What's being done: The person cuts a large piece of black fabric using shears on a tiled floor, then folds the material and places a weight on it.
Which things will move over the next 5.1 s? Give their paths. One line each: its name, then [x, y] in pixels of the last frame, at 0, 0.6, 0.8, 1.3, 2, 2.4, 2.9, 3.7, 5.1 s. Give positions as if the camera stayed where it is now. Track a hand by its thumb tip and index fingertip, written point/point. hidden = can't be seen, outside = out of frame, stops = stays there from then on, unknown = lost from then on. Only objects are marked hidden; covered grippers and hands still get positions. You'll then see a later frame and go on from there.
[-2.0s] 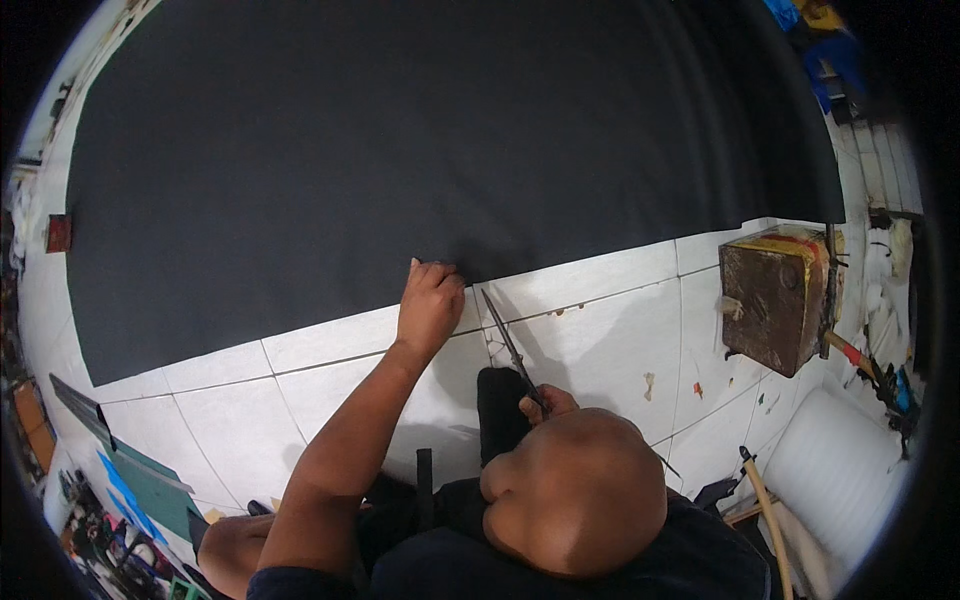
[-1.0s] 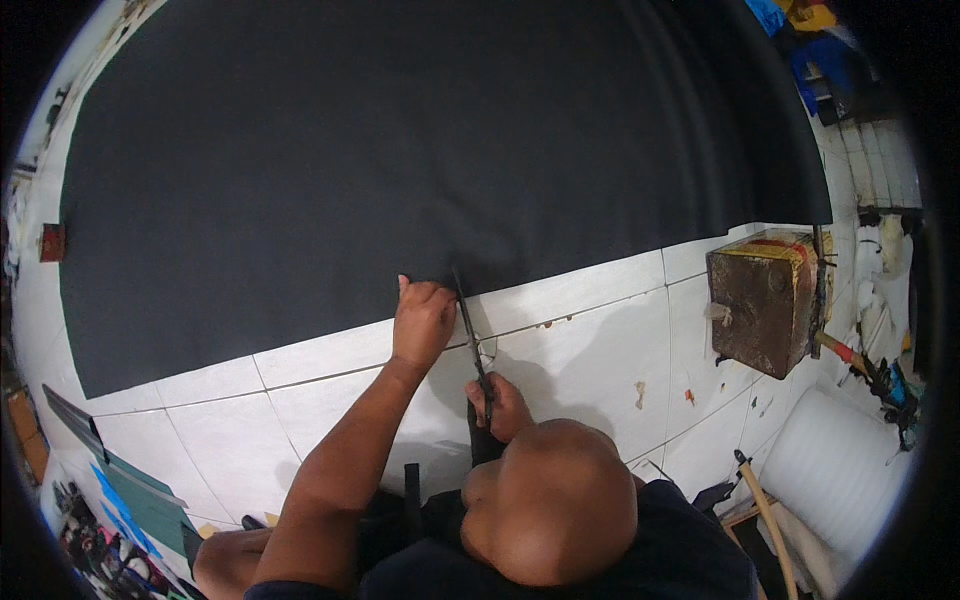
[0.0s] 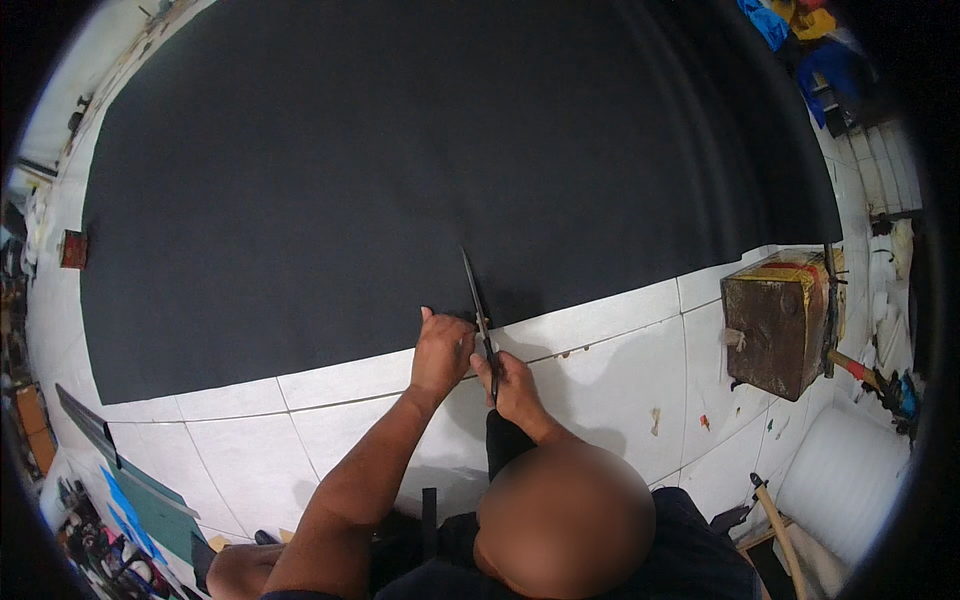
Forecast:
large black-handled shears: [483, 324] [479, 293] [481, 291] [466, 242] [452, 186] [437, 121] [424, 74] [418, 43] outside
black fabric sheet on a roll: [487, 165] [476, 126] stops
left hand: [469, 339]/[471, 332] [471, 367]/[470, 334] [471, 371]/[473, 334] [470, 376]/[469, 331] [488, 371]/[486, 322] [489, 382]/[488, 333] [490, 384]/[488, 334] [470, 223]/[432, 189] [444, 172]/[412, 149]
right hand: [473, 358]/[485, 376] [469, 326]/[483, 343] [472, 319]/[484, 339] [456, 268]/[473, 297] [443, 212]/[462, 242] [426, 131]/[439, 166] [412, 78]/[425, 109] [405, 52]/[420, 74] outside/[401, 13]

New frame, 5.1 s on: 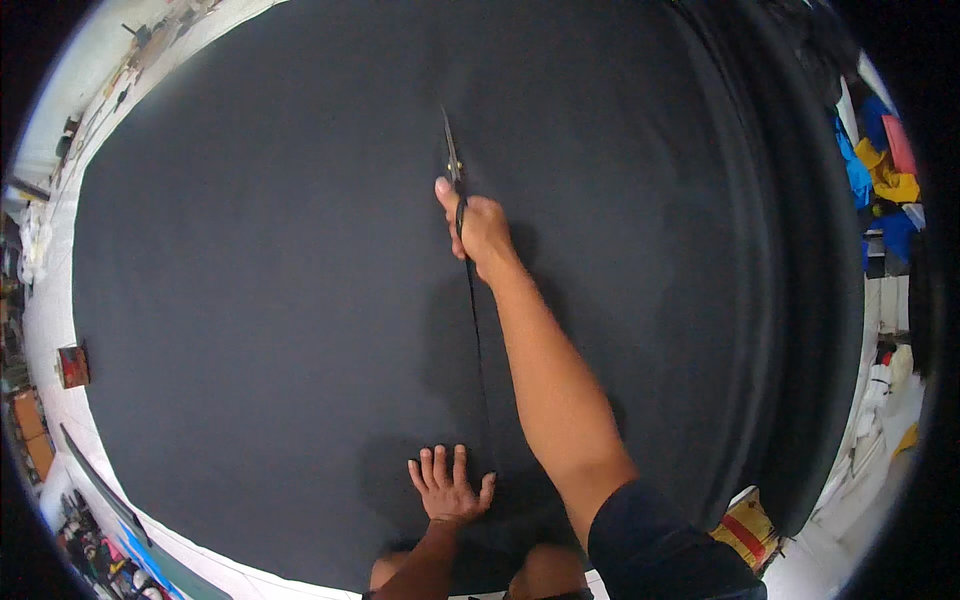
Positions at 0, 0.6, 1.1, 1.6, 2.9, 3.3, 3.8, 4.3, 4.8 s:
large black-handled shears: [456, 174] [434, 128] [428, 42] outside outside [626, 299] [624, 330] [664, 567] outside
left hand: [489, 475]/[459, 449] [393, 174]/[367, 155] [405, 188]/[375, 166] [408, 198]/[378, 177] [422, 210]/[391, 185] [404, 201]/[377, 177] [358, 161]/[336, 140] [296, 544]/[284, 525] outside/[298, 597]
right hand: [439, 184]/[458, 224] [432, 186]/[452, 222] [435, 136]/[448, 174] [426, 76]/[441, 109] outside/[429, 4] [600, 330]/[616, 317] [555, 366]/[596, 355] [595, 507]/[609, 493] [573, 577]/[581, 577]

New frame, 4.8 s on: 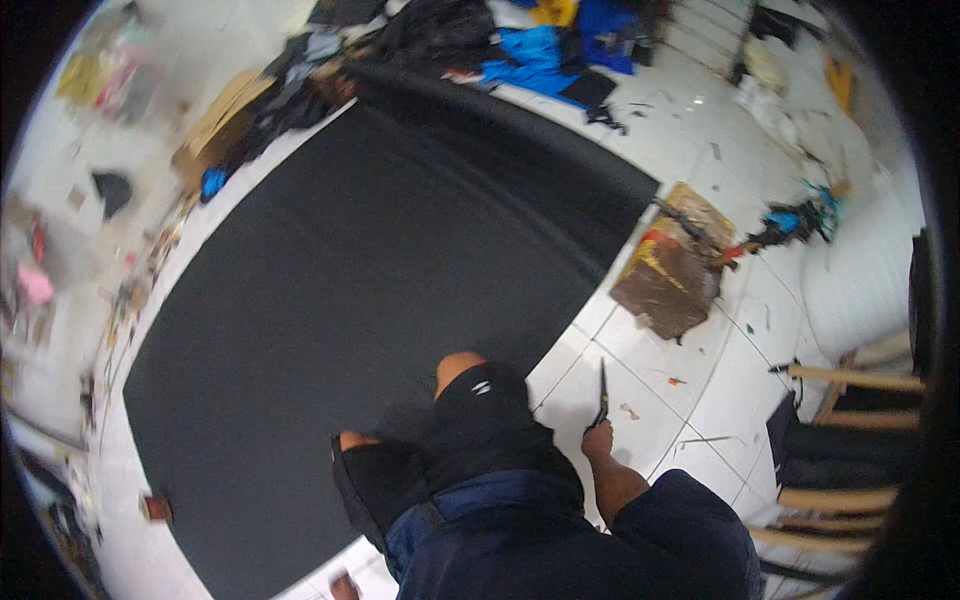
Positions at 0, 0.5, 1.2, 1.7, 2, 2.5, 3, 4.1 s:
black fabric sheet on a roll: [458, 225] [437, 261] [430, 154] [414, 88] [360, 47] [265, 103] [154, 215] [68, 395]
left hand: [343, 542]/[343, 543] [392, 508]/[372, 487] [452, 334]/[426, 336] [397, 159]/[395, 170] [342, 96]/[350, 105] [240, 188]/[249, 210] [110, 266]/[121, 280] [50, 398]/[57, 395]
right hand: [584, 428]/[597, 426] [499, 405]/[499, 378] [576, 221]/[580, 238] [448, 168]/[483, 161] [355, 119]/[381, 118] [56, 289]/[74, 292] [129, 484]/[153, 502] [141, 586]/[159, 597]

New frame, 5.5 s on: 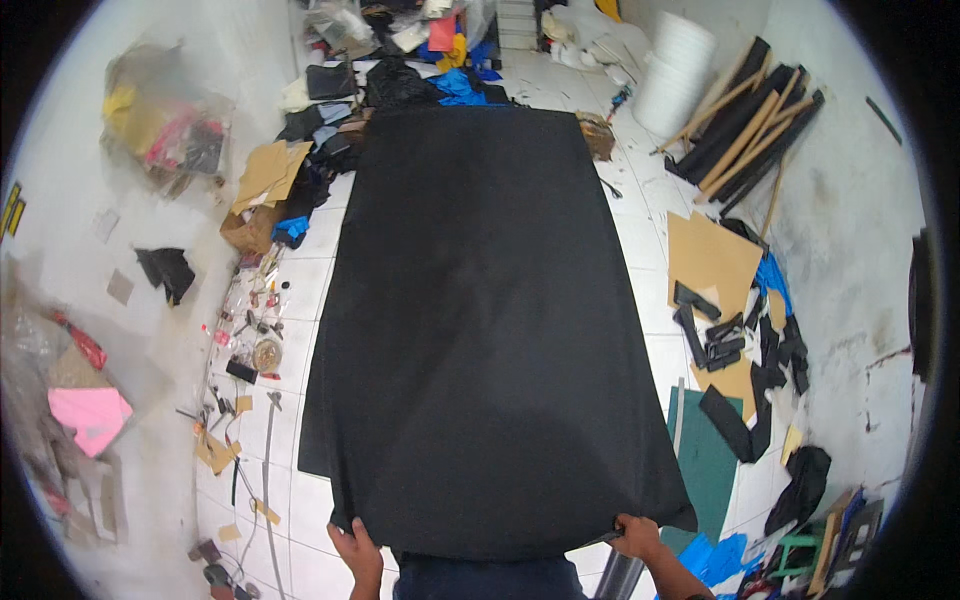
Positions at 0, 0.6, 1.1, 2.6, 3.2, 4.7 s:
black fabric sheet on a roll: [480, 315] [490, 360] [466, 360] [477, 383] [508, 391] [524, 396]
red tin can weight: [475, 487] [475, 487] [475, 487] [473, 520] stops
left hand: [360, 519]/[346, 510] [434, 479]/[427, 481] [397, 451]/[394, 454] [410, 462]/[409, 469] [381, 456]/[383, 459] [378, 485]/[374, 481]
right hand: [608, 538]/[621, 529] [590, 479]/[595, 472] [583, 458]/[589, 452] [474, 527]/[471, 516] [565, 465]/[567, 471] [594, 489]/[591, 493]

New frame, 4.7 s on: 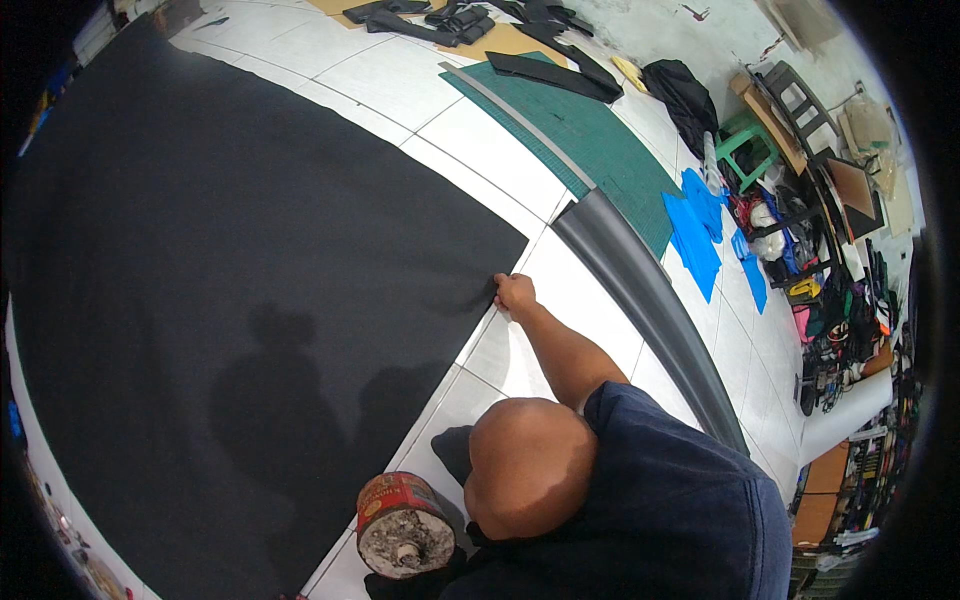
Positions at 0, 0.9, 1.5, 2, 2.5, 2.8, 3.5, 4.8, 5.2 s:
black fabric sheet on a roll: [225, 270] [215, 317] [264, 371] [192, 416] [151, 413] [152, 423] [206, 302] stops
red tin can weight: [403, 525] [403, 525] [403, 525] [403, 525] [403, 525] [403, 525] [403, 525] [406, 530] [327, 524]
left hand: [296, 595]/[289, 594] outside outside outside outside outside [255, 575]/[232, 583] [323, 553]/[262, 524] [321, 555]/[260, 527]
right hand: [492, 275]/[497, 285] [500, 231]/[507, 224] [415, 359]/[399, 332] [424, 393]/[394, 364] [427, 385]/[399, 349] [428, 383]/[402, 349] [428, 376]/[405, 343] [448, 535]/[415, 547] [362, 530]/[340, 507]

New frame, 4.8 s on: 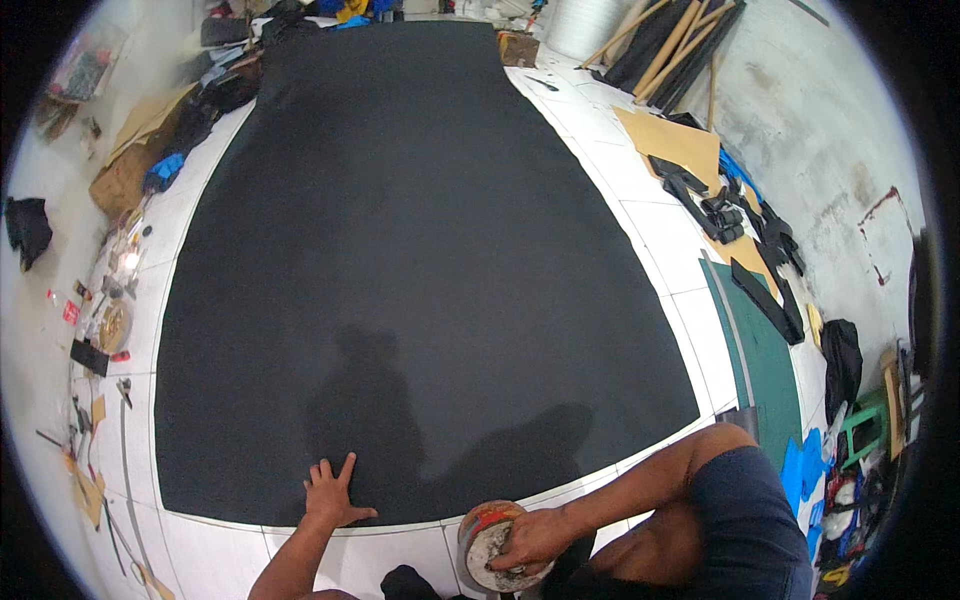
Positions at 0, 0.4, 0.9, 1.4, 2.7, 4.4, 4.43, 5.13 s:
black fabric sheet on a roll: [413, 270] [413, 270] [413, 270] [413, 270] [413, 270] [251, 102] [251, 103] [308, 51]
red tin can weight: [502, 546] [487, 493] [460, 452] [455, 445] [455, 445] [455, 445] [455, 445] hidden
left hand: [376, 518]/[348, 457] [371, 519]/[343, 458] [371, 511]/[339, 461] outside [170, 187]/[168, 211] [293, 12]/[288, 17] [292, 13]/[287, 17] [266, 65]/[263, 79]
right hand: [525, 571]/[492, 564] [502, 516]/[499, 489] [471, 482]/[462, 451] [700, 488]/[689, 470] [390, 8]/[399, 13] [247, 115]/[242, 117] [246, 115]/[241, 116] [444, 32]/[455, 30]

